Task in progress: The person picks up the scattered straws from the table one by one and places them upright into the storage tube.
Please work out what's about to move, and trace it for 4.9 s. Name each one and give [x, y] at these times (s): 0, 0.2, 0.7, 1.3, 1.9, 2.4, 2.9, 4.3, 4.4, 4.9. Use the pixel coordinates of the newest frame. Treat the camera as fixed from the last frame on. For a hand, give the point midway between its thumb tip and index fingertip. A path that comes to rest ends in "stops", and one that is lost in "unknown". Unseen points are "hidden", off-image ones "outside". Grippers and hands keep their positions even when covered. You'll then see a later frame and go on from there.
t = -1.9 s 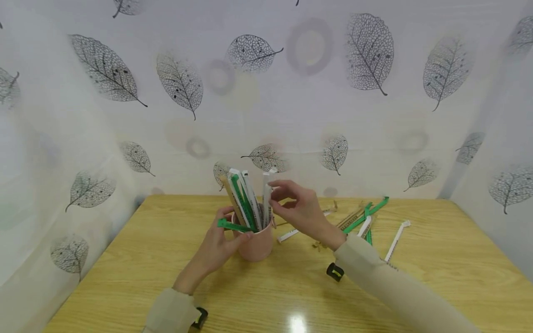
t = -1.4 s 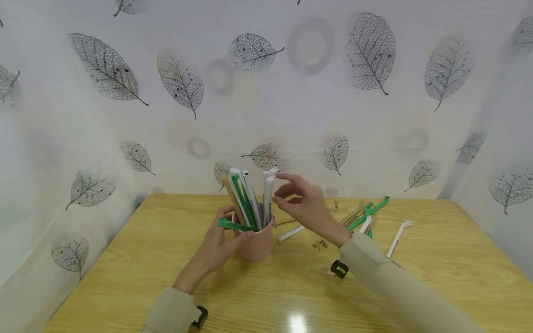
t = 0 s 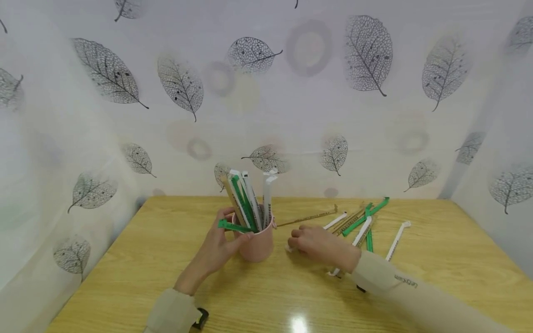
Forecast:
white wrapped straw: [324, 228] [324, 228] [320, 218] [310, 198] [280, 180] [270, 192] [266, 204] [246, 220] stops
right hand: [296, 249] [297, 247] [294, 225] [301, 174] [293, 149] [276, 166] [269, 188] [322, 190] [329, 196] [335, 210]

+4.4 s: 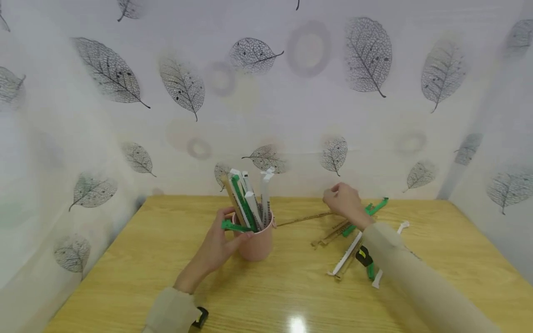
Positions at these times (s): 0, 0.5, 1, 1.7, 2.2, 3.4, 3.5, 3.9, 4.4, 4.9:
brown wrapped straw: [306, 218] [306, 216] [313, 206] [325, 197] [306, 177] [267, 198] [267, 201] [268, 205] [267, 201] [267, 201]
right hand: [329, 196] [335, 210] [343, 186] [344, 164] [320, 142] [269, 178] [269, 184] [269, 192] [274, 190] [319, 216]

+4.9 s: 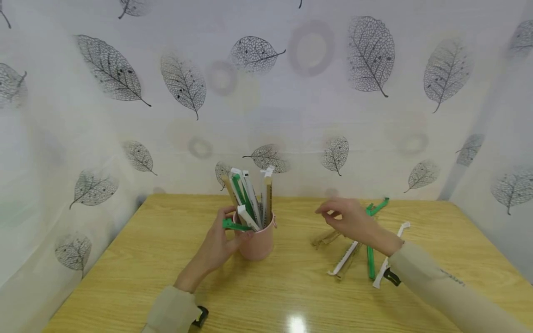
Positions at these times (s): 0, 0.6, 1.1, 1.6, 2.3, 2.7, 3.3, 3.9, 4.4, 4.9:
white wrapped straw: [351, 250] [355, 244] [352, 240] [343, 235] [336, 209] [312, 191] [282, 178] [271, 193] [268, 208] [246, 223]
right hand: [320, 216] [335, 269] [336, 269] [332, 242] [331, 188] [312, 163] [291, 147] [274, 170] [269, 197] [289, 198]

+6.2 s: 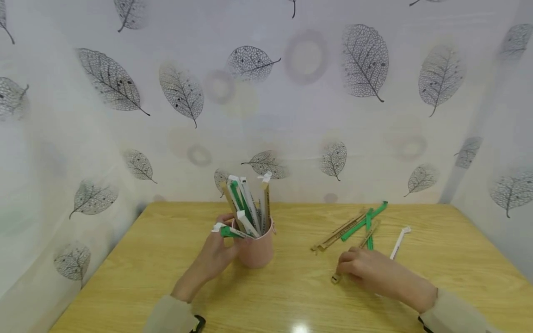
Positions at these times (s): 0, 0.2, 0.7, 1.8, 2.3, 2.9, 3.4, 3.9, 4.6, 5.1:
brown wrapped straw: [360, 248] [360, 248] [338, 241] [291, 187] [275, 191] [271, 202] [269, 212] [271, 204] stops
right hand: [343, 274] [342, 275] [327, 246] [300, 162] [283, 167] [273, 181] [270, 204] [282, 207] [348, 268] [357, 281]

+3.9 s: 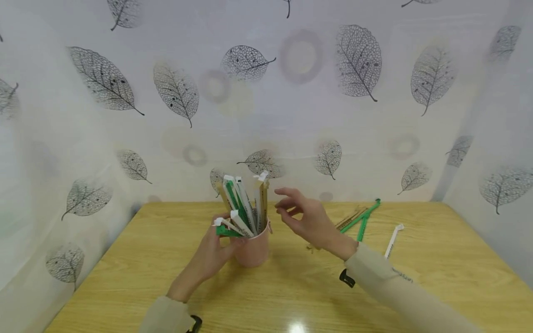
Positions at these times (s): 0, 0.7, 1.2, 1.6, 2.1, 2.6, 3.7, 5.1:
green wrapped straw: [361, 236] [361, 236] [360, 245] [359, 245] [323, 221] [309, 207] [268, 195] [268, 205]
right hand: [278, 206] [343, 266] [352, 278] [341, 272] [323, 226] [310, 190] [274, 172] [282, 197]

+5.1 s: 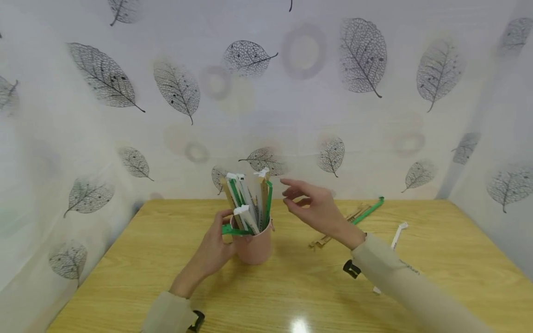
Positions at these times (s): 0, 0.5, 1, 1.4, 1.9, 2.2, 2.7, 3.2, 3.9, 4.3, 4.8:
brown wrapped straw: [349, 221] [349, 221] [345, 226] [342, 235] [336, 227] [330, 219] [314, 199] [303, 193] [271, 189] [269, 199] [268, 205]
green wrapped straw: [362, 216] [362, 216] [362, 216] [370, 222] [385, 227] stops
right hand: [284, 196] [325, 234] [331, 247] [328, 250] [316, 225] [317, 213] [312, 195] [302, 170] [277, 162] [272, 177] [270, 189]

